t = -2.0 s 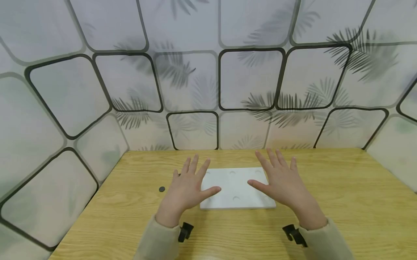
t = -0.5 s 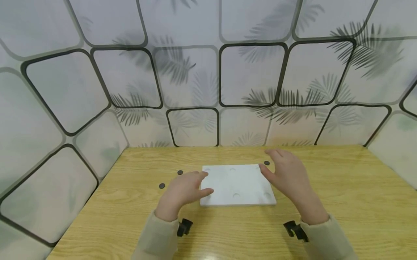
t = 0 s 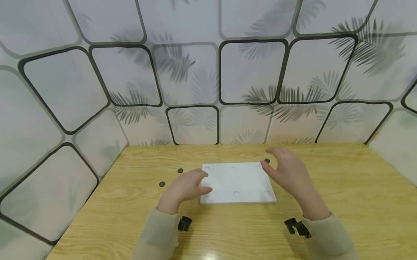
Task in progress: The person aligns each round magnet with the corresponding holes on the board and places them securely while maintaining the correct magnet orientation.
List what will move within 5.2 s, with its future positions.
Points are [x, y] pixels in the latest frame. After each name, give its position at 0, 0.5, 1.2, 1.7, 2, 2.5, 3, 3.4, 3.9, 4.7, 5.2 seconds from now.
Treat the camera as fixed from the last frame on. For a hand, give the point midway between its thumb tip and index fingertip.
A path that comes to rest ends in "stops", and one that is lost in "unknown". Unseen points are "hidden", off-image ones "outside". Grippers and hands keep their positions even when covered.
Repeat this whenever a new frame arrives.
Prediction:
left hand: [209, 183] [210, 188] [209, 193] stops
right hand: [263, 157] [270, 153] [274, 153] [277, 154] [278, 157] [280, 162] [282, 165] [280, 165] [282, 171] [288, 181] [288, 181]

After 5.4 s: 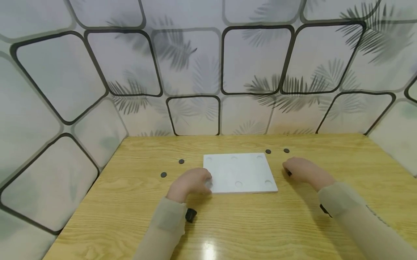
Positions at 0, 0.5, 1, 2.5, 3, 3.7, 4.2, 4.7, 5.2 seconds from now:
round black magnet: [289, 173] [289, 174] [288, 174] [273, 179] [269, 181] stops
left hand: [211, 186] [211, 186] [211, 187] [210, 188] [210, 188] [208, 187] [206, 186] stops
right hand: [289, 173] [288, 175] [286, 174] [273, 181] [269, 183] stops

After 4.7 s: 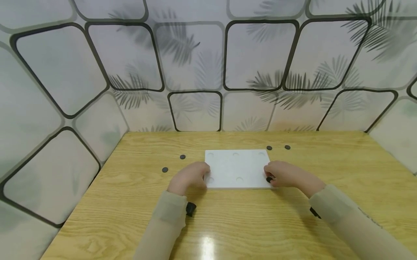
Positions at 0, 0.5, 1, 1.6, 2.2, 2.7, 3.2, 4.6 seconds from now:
right hand: [270, 179] [271, 180] [272, 182] [273, 169] [282, 156] [287, 149] [286, 151] [287, 155]

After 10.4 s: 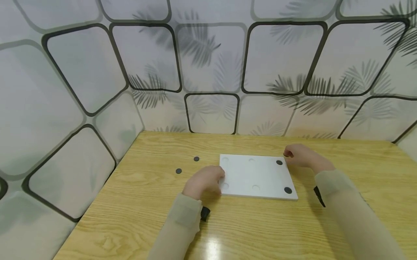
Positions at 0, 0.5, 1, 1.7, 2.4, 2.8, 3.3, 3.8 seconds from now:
round black magnet: [287, 155] [287, 155] [286, 155] [290, 159] [294, 163] [291, 163] [280, 168] [262, 180]
right hand: [285, 158] [283, 155] [284, 160] [286, 163] [292, 166] [290, 165] [278, 170] [262, 182]

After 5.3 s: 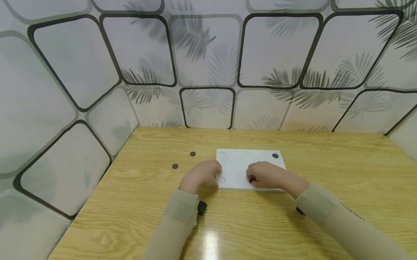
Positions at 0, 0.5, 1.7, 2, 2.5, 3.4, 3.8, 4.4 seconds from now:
left hand: [216, 181] [216, 181] [217, 182] [217, 182] [216, 183] [217, 182] [217, 182] [194, 162]
right hand: [251, 182] [252, 183] [267, 171] [276, 175] [280, 181] [283, 187] stops

